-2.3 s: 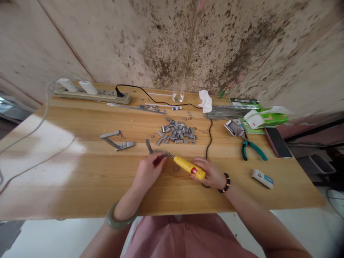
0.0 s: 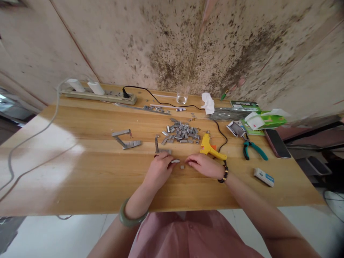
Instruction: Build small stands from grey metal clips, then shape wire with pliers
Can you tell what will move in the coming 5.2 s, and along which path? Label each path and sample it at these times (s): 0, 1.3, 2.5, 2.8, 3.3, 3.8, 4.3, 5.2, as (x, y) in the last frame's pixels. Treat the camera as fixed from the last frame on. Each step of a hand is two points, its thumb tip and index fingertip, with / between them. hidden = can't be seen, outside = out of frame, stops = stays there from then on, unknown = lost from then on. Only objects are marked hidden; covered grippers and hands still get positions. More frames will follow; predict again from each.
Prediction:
tiny grey metal clip piece: hidden hidden (195, 165) (196, 165) (194, 165) (192, 164) (191, 164) (181, 161)
right hand: (189, 162)/(184, 163) (198, 166)/(191, 164) (197, 168)/(196, 169) (200, 168)/(196, 165) (194, 166)/(194, 166) (195, 167)/(192, 163) (192, 165)/(192, 165) (183, 162)/(182, 161)

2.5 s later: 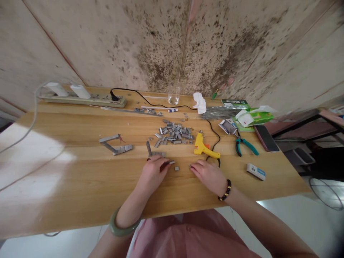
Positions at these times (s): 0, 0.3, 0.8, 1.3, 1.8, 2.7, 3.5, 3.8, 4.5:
tiny grey metal clip piece: (190, 166) (191, 165) (189, 166) (187, 165) (185, 165) (175, 163) stops
right hand: (192, 169)/(192, 169) (194, 168)/(190, 166) (189, 167)/(189, 167) (189, 168)/(186, 165) (187, 166)/(186, 166) (177, 164)/(176, 163) stops

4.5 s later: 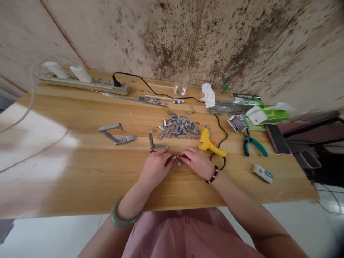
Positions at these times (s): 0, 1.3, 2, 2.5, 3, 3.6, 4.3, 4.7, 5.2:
long grey metal clip strip: (175, 157) (174, 157) (174, 154) (172, 154) (174, 153) (177, 155) (176, 155) (174, 155) (185, 154)
left hand: (174, 158)/(173, 159) (174, 158)/(174, 159) (173, 156)/(174, 156) (172, 156)/(173, 155) (172, 156)/(173, 157) (173, 157)/(175, 157) (173, 157)/(175, 157) (172, 156)/(172, 152) (177, 163)/(176, 153)
right hand: (180, 158)/(180, 158) (179, 158)/(179, 158) (181, 157)/(180, 155) (182, 156)/(180, 155) (188, 151)/(184, 149) (178, 159)/(178, 155) (178, 160)/(178, 155) (179, 161)/(177, 147) (184, 158)/(183, 155)

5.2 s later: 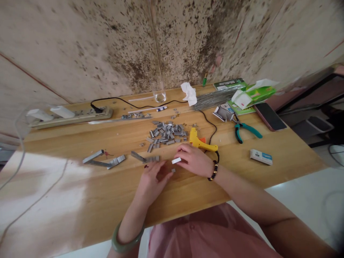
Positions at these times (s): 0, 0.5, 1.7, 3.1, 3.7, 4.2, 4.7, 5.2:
yellow hot glue gun: (200, 143) (200, 143) (200, 143) (197, 142) (195, 146) (190, 167) stops
long grey metal clip strip: (176, 161) (181, 169) (176, 170) (177, 170) (177, 170) hidden hidden hidden
short grey metal clip block: (173, 171) (171, 171) (171, 172) (171, 171) (165, 166) stops
left hand: (170, 172)/(168, 162) (171, 172)/(172, 170) (170, 172)/(173, 170) (169, 172)/(172, 170) (163, 169)/(164, 165) (159, 167)/(160, 162) (160, 167)/(162, 163) (160, 168)/(163, 163)
right hand: (176, 164)/(174, 161) (180, 173)/(180, 168) (176, 173)/(177, 170) (204, 149)/(201, 138) (195, 152)/(193, 147) (190, 177)/(192, 172) stops

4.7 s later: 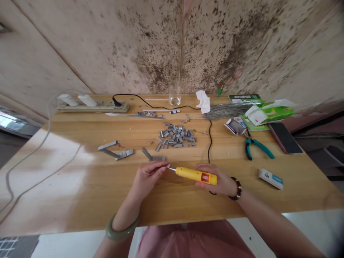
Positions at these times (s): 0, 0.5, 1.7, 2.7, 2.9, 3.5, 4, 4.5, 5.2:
right hand: (195, 185)/(195, 179) (195, 185)/(195, 180) (194, 188)/(197, 181) (195, 185)/(201, 181) (195, 186)/(201, 182) (195, 184)/(199, 179) (195, 184)/(201, 180) stops

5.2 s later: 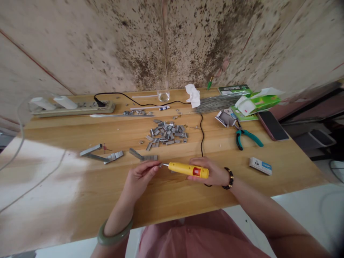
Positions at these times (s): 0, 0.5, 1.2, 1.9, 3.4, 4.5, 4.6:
yellow hot glue gun: (188, 170) (188, 170) (188, 173) (188, 173) (204, 153) (206, 155) (206, 155)
short grey metal clip block: (161, 165) (160, 164) (161, 165) (160, 165) (164, 167) (165, 171) (165, 171)
left hand: (159, 167)/(160, 163) (158, 166)/(160, 162) (159, 167)/(161, 163) (158, 167)/(160, 163) (161, 169)/(164, 166) (163, 172)/(166, 171) (162, 172)/(166, 171)
right hand: (187, 180)/(196, 176) (187, 180)/(195, 176) (187, 183)/(194, 177) (187, 183)/(194, 177) (207, 160)/(204, 151) (172, 174)/(170, 172) (172, 173)/(169, 172)

